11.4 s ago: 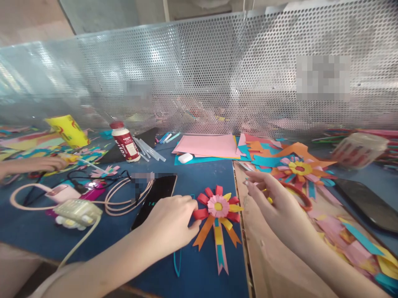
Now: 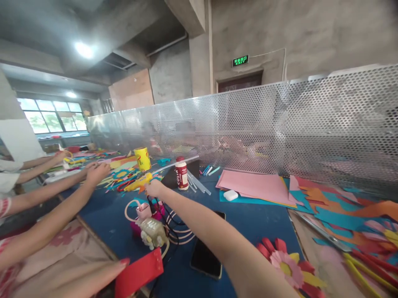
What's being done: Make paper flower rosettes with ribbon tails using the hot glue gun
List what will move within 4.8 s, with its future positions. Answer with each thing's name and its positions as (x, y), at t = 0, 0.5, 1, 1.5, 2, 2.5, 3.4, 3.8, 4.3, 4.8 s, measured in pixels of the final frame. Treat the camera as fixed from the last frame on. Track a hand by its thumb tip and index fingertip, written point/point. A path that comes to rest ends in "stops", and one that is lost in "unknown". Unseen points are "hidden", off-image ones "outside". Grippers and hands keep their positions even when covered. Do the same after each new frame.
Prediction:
red paper loop petal: hidden hidden hidden (255, 251) (277, 245) (279, 239) (285, 249) (286, 251) (285, 250) (288, 253)
red and yellow paper rosette with pink center: (286, 268) (286, 268) (286, 268) (282, 263) (284, 250) (307, 233) (307, 250) (307, 251) (313, 255) (312, 256)

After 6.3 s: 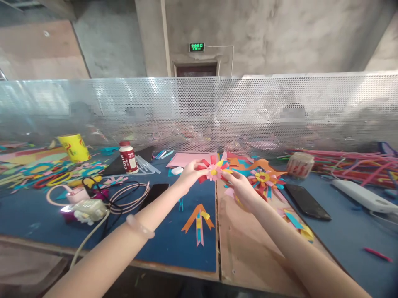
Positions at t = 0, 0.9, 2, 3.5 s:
red paper loop petal: (202, 168) (210, 172) hidden hidden
red and yellow paper rosette with pink center: (214, 171) (225, 173) (227, 169) (218, 202)
left hand: (210, 170)/(207, 163) (215, 177)/(215, 176) (208, 164)/(215, 170) (216, 201)/(208, 171)
right hand: (223, 171)/(220, 171) (227, 172)/(225, 174) (231, 176)/(231, 175) (218, 193)/(215, 193)

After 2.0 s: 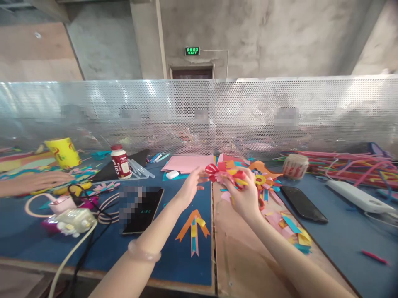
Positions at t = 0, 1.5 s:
red and yellow paper rosette with pink center: (223, 173) (212, 210)
left hand: (203, 168)/(211, 174) (210, 209)/(202, 177)
right hand: (227, 181)/(226, 179) (212, 201)/(209, 200)

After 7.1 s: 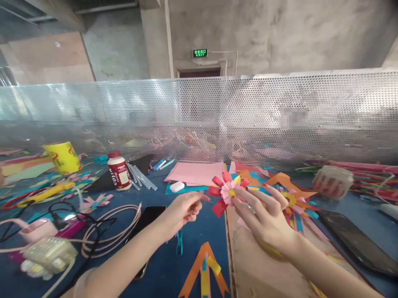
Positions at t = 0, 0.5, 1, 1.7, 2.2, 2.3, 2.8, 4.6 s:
red and yellow paper rosette with pink center: (230, 193) (227, 200) (216, 222) (216, 230) (216, 230) (216, 230) (219, 228) (217, 226)
left hand: (204, 192)/(206, 202) (186, 177)/(184, 191) (180, 172)/(195, 175) (190, 182)/(200, 190) (205, 199)/(210, 207) (199, 191)/(205, 199) (216, 233)/(223, 234) (192, 199)/(189, 202)
right hand: (242, 207)/(234, 208) (245, 215)/(233, 216) (213, 224)/(217, 219) (217, 173)/(212, 184) (210, 182)/(212, 188) (212, 192)/(213, 193) (218, 210)/(220, 208) unknown

